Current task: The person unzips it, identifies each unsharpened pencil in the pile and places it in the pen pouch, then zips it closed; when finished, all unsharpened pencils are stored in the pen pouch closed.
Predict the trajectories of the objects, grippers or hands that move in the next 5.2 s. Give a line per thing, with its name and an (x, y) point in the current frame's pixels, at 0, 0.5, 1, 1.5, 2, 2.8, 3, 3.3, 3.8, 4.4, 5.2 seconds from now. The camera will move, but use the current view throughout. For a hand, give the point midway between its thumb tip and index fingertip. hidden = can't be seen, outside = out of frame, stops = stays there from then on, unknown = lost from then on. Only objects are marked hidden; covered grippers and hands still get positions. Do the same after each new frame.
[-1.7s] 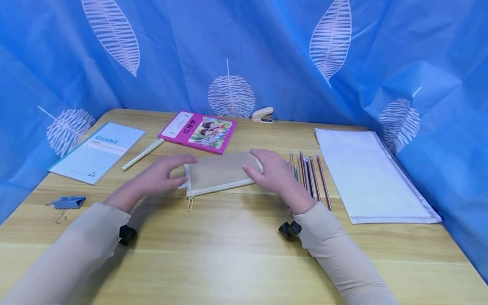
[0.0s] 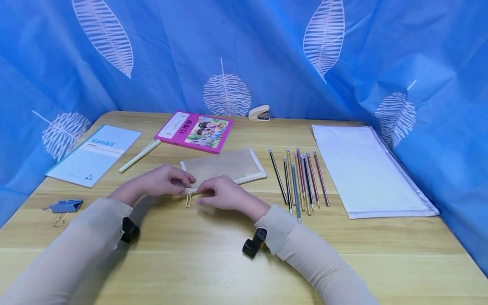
right hand: (195, 200) (189, 201) (190, 196) (194, 192) (196, 190) (201, 191) (202, 190) (206, 190) (220, 188) (231, 184) (244, 181)

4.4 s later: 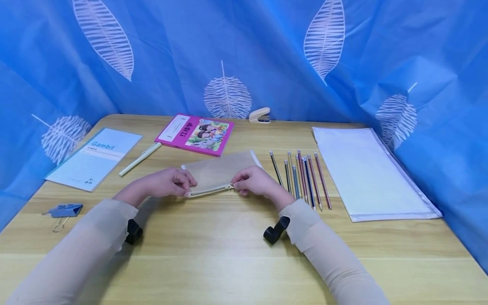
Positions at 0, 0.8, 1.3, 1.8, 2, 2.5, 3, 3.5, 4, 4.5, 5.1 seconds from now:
left hand: (185, 195) (185, 196) (186, 196) (186, 195) (186, 195) (185, 195) (186, 195) (186, 196) (191, 198) (213, 180) (233, 185)
right hand: (232, 187) (246, 184) (253, 182) (260, 179) (262, 178) (267, 176) (273, 174) (277, 174) stops

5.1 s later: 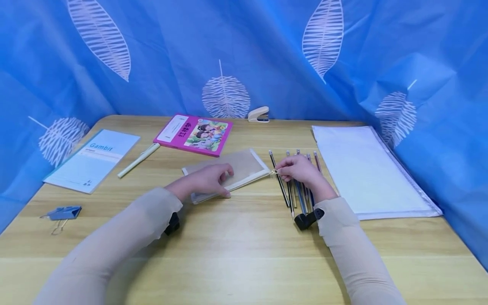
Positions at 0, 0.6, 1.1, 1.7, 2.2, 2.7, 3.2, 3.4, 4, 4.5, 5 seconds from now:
translucent mesh zipper pen pouch: (226, 175) (227, 179) (223, 181) (221, 183) (222, 183) stops
pink unsharpened pencil: (319, 166) (319, 166) (319, 166) (319, 166) (319, 166) (319, 166) (316, 176) (317, 176) (320, 176) (321, 173) (310, 169)
left hand: (232, 186) (232, 188) (228, 187) (222, 190) (222, 191) (221, 189) (222, 187) (222, 186) (221, 190) (222, 186) (224, 184)
right hand: (277, 171) (277, 170) (273, 165) (278, 160) (312, 157) (325, 173) (321, 180) (322, 181) (326, 185) (324, 178) (311, 174)

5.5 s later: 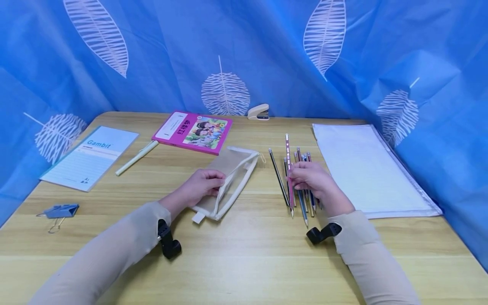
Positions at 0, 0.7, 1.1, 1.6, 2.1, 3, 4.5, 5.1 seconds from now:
pink unsharpened pencil: (290, 171) (262, 185) (258, 184) (249, 182) (247, 181) (230, 175) stops
left hand: (225, 182) (227, 178) (229, 177) (232, 179) (237, 180) (236, 178) stops
right hand: (291, 176) (262, 187) (258, 187) (248, 183) (244, 182) (245, 179) (315, 175) (312, 176)

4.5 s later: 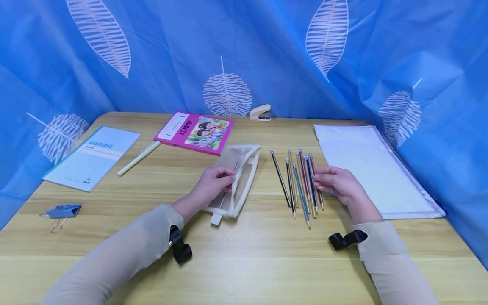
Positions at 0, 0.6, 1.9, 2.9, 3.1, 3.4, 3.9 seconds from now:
right hand: (317, 176) (314, 177) (309, 176) (305, 175) (306, 176) (308, 179) (306, 174)

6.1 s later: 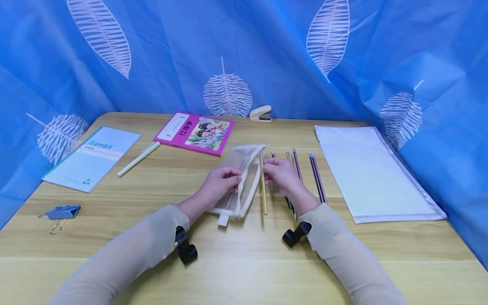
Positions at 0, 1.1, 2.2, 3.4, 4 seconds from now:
right hand: (261, 167) (252, 170) (281, 169) (303, 177) (300, 177)

